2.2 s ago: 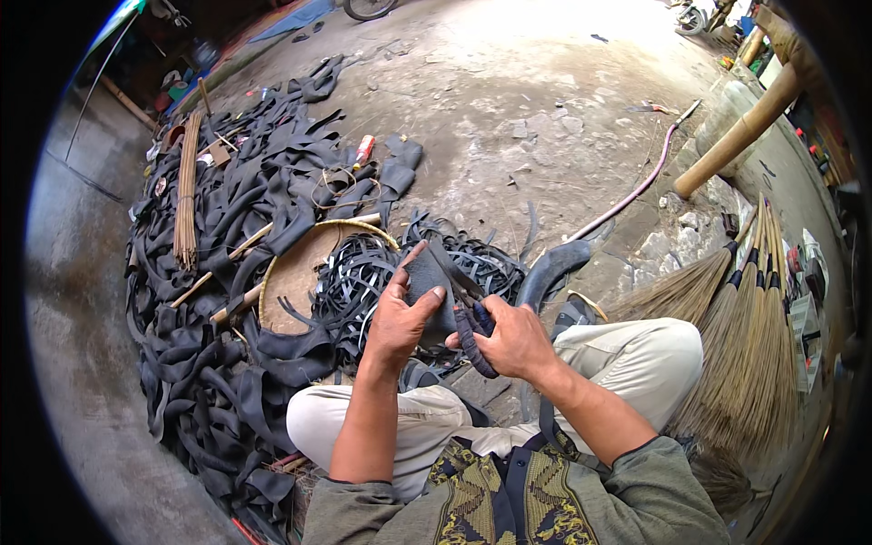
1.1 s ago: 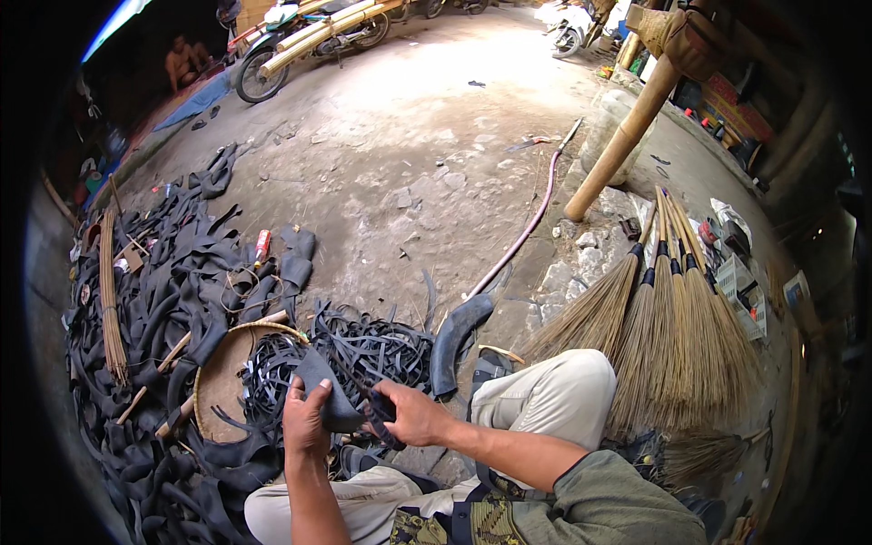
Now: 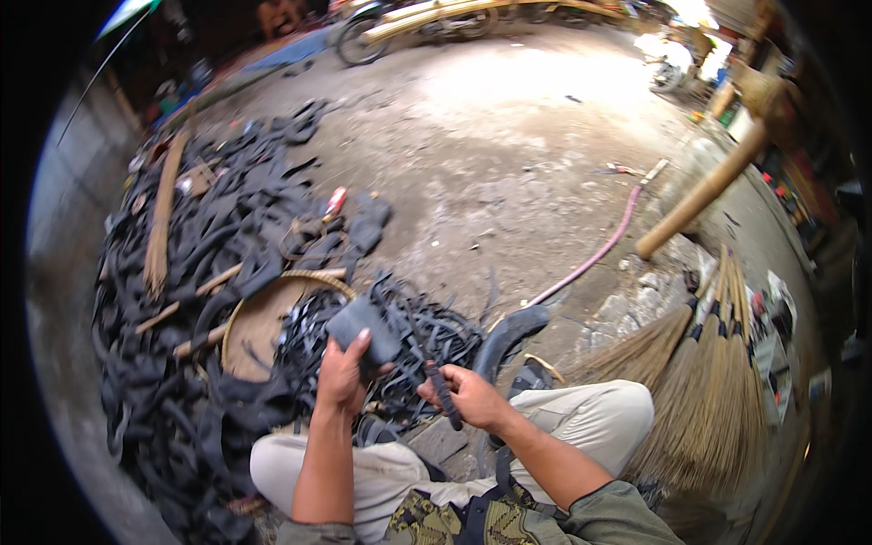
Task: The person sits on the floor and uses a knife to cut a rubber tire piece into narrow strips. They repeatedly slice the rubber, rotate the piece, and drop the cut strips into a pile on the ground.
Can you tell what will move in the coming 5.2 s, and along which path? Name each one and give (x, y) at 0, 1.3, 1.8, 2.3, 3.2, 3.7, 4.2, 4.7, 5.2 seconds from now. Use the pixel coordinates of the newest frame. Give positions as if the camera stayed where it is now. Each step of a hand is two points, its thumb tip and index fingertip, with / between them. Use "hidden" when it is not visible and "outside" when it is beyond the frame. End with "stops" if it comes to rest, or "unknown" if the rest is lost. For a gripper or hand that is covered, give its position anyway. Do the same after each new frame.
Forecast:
flat dark gray rubber piece: (362, 328) (368, 327) (377, 330) (388, 332) (396, 339) stops
left hand: (365, 333)/(359, 321) (388, 340)/(377, 325) (393, 344)/(387, 331) (405, 351)/(400, 337) (412, 358)/(405, 337) (401, 350)/(395, 325) (391, 345)/(387, 321) (391, 343)/(385, 322) (397, 348)/(395, 328)
right hand: (419, 390)/(425, 388) (425, 403)/(433, 408) (420, 406)/(433, 406) (419, 398)/(432, 400) (413, 391)/(430, 388) (413, 396)/(430, 392) (412, 403)/(427, 398) stops

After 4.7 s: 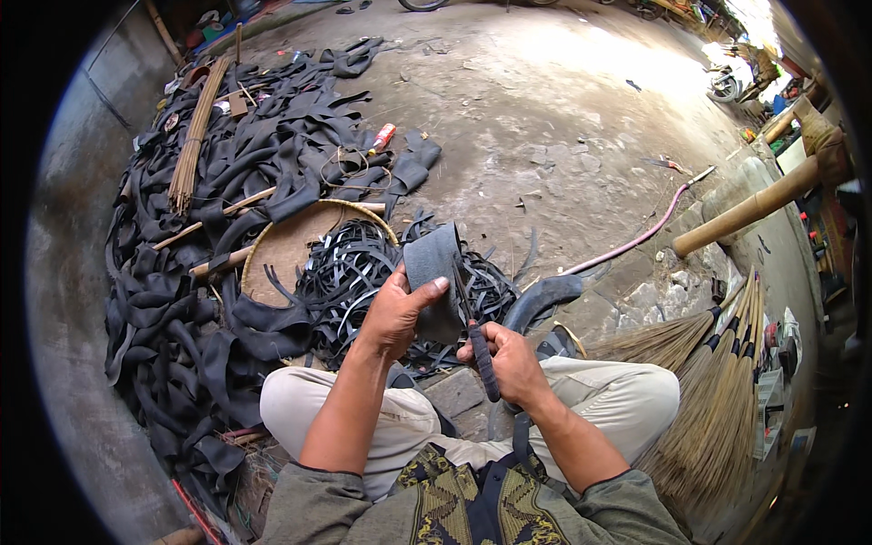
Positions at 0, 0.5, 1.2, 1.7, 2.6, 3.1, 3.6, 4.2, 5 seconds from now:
flat dark gray rubber piece: (435, 274) (440, 277) (431, 271) (434, 268) (436, 267) (432, 274) (434, 281) (443, 290) (445, 294)
left hand: (443, 280)/(436, 258) (449, 286)/(447, 266) (439, 279)/(433, 253) (440, 284)/(433, 253) (445, 295)/(436, 261) (437, 285)/(416, 249) (435, 284)/(419, 239) (450, 295)/(442, 255) (449, 298)/(446, 258)
right hand: (456, 347)/(465, 345) (460, 347)/(466, 347) (454, 350)/(464, 347) (449, 353)/(472, 347) (448, 345)/(486, 326) (442, 349)/(483, 330) (444, 348)/(479, 339) (450, 348)/(486, 332) (456, 345)/(478, 340)

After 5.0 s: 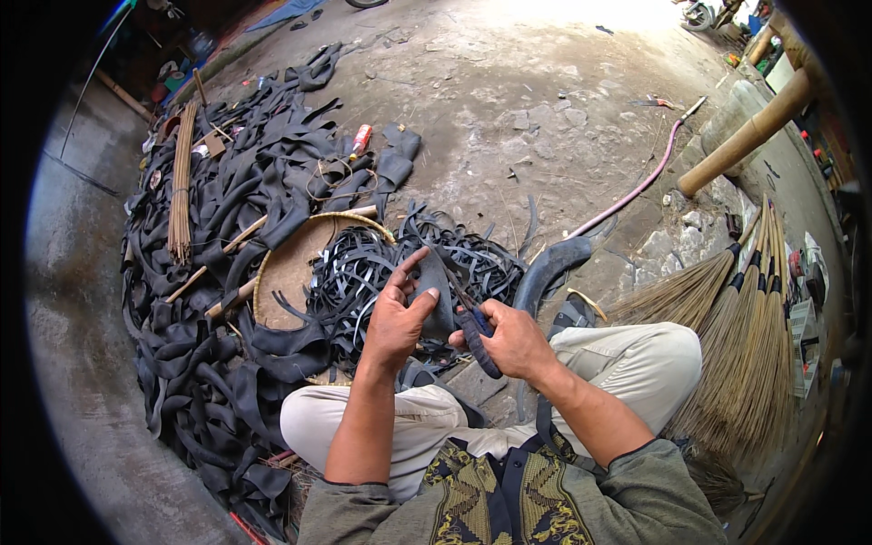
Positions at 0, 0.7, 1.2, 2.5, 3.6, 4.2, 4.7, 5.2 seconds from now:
large scissors with wrapped handles: (463, 305) (459, 300) (435, 289) (430, 284) (471, 328) (509, 292) (465, 332) (558, 263)
flat dark gray rubber piece: (433, 290) (443, 336) (425, 323) (422, 324) (432, 348) (436, 305) (430, 311) (500, 302)
left hand: (438, 293)/(429, 253) (452, 286)/(461, 295) (420, 274)/(428, 281) (415, 268)/(430, 269) (442, 305)/(466, 308) (421, 263)/(437, 262) (396, 266)/(424, 271) (494, 338)/(498, 330)
right hand: (454, 340)/(479, 329) (464, 337)/(484, 313) (504, 282)/(518, 302) (676, 398)/(639, 437) (495, 353)/(487, 365) (481, 342)/(483, 320) (446, 362)/(464, 330) (524, 277)/(533, 267)

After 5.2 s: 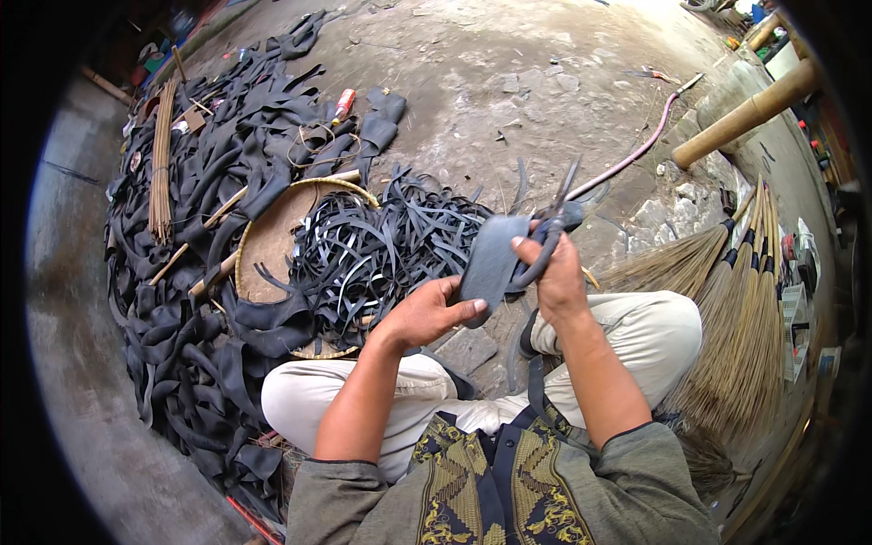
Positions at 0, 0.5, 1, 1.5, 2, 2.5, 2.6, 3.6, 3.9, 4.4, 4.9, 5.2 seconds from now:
large scissors with wrapped handles: (552, 225) (479, 264) (455, 289) (454, 285) (459, 283) (465, 280) (464, 281) (467, 274) (461, 288) stops
flat dark gray rubber piece: (490, 266) (420, 237) (379, 220) (399, 224) (407, 227) (419, 228) (418, 230) (432, 234) (418, 234) (431, 245) (430, 240) (424, 245)
left hand: (485, 304)/(488, 295) (415, 242)/(415, 224) (392, 233)/(379, 216) (420, 242)/(403, 222) (427, 244)/(413, 223) (436, 249)/(427, 227) (430, 244)/(423, 224) (449, 261)/(440, 227) (429, 249)/(420, 217) (429, 245)/(426, 220) (435, 253)/(428, 222) (435, 257)/(427, 223)
right hand: (516, 238)/(526, 228) (462, 279)/(468, 277) (449, 306)/(446, 309) (459, 304)/(446, 311) (456, 298)/(452, 309) (451, 305)/(461, 309) (449, 309)/(457, 308) (452, 300)/(466, 303) (447, 312)/(456, 307) stops

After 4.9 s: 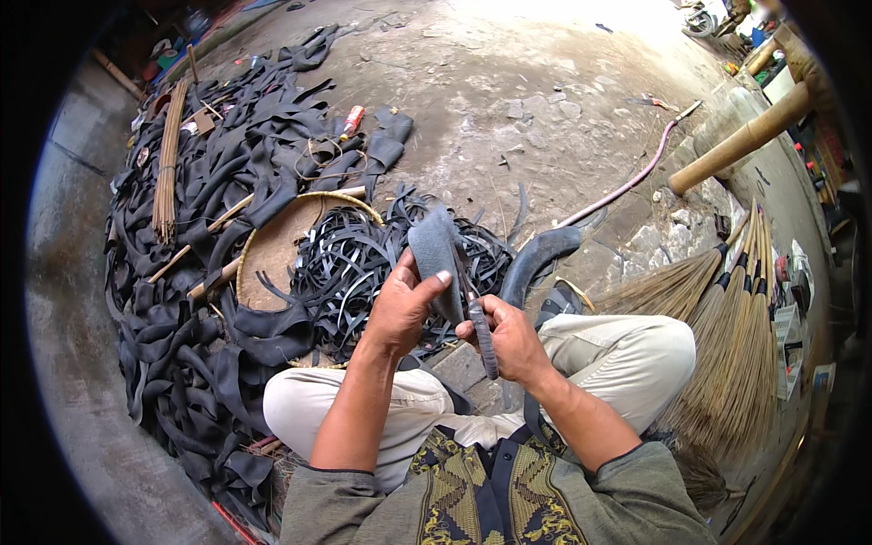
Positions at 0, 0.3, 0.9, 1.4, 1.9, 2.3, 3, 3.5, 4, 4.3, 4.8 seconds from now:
flat dark gray rubber piece: (437, 258) (432, 262) (430, 260) (416, 253) (416, 251) (425, 249) (427, 250) (430, 263) (425, 266) (436, 272) (446, 278)
left hand: (443, 270)/(435, 240) (442, 273)/(434, 241) (443, 276)/(437, 245) (432, 271)/(421, 237) (425, 267)/(412, 232) (440, 278)/(427, 239) (436, 278)/(424, 241) (428, 269)/(415, 230) (424, 263)/(407, 227) (438, 275)/(421, 234) (446, 288)/(436, 246)
right hand: (454, 328)/(465, 324) (452, 328)/(465, 321) (447, 329)/(466, 312) (440, 336)/(467, 316) (440, 341)/(468, 323) (441, 337)/(480, 312) (440, 338)/(480, 307) (438, 337)/(475, 305) (440, 339)/(472, 311) (441, 331)/(478, 310) (446, 324)/(476, 306)

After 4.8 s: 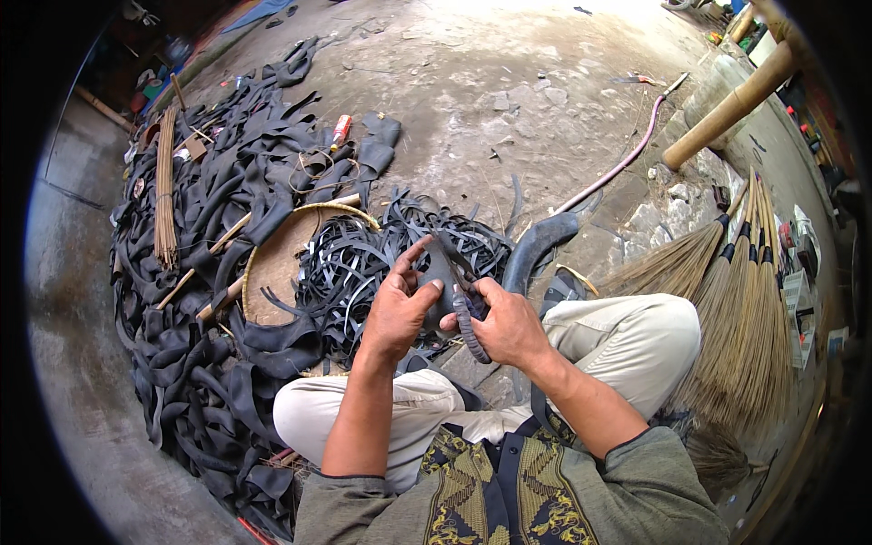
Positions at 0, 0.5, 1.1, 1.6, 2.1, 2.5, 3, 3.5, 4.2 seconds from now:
large scissors with wrapped handles: (461, 290) (461, 295) (521, 244) (461, 302) stops
flat dark gray rubber piece: (440, 277) (429, 276) (427, 275) (378, 233) (400, 239) (402, 240) (409, 247) (423, 253) (421, 257)
left hand: (440, 286)/(428, 246) (423, 264)/(404, 238) (426, 265)/(430, 251) (388, 250)/(369, 226) (419, 259)/(399, 231) (420, 261)/(407, 234) (423, 262)/(416, 238) stops
right hand: (443, 321)/(473, 301) (451, 321)/(462, 297) (505, 248)/(501, 252) (450, 327)/(454, 324) (458, 319)/(456, 322) (455, 318)/(459, 324) (451, 326)/(454, 322) (450, 321)/(457, 318) (444, 325)/(457, 319)

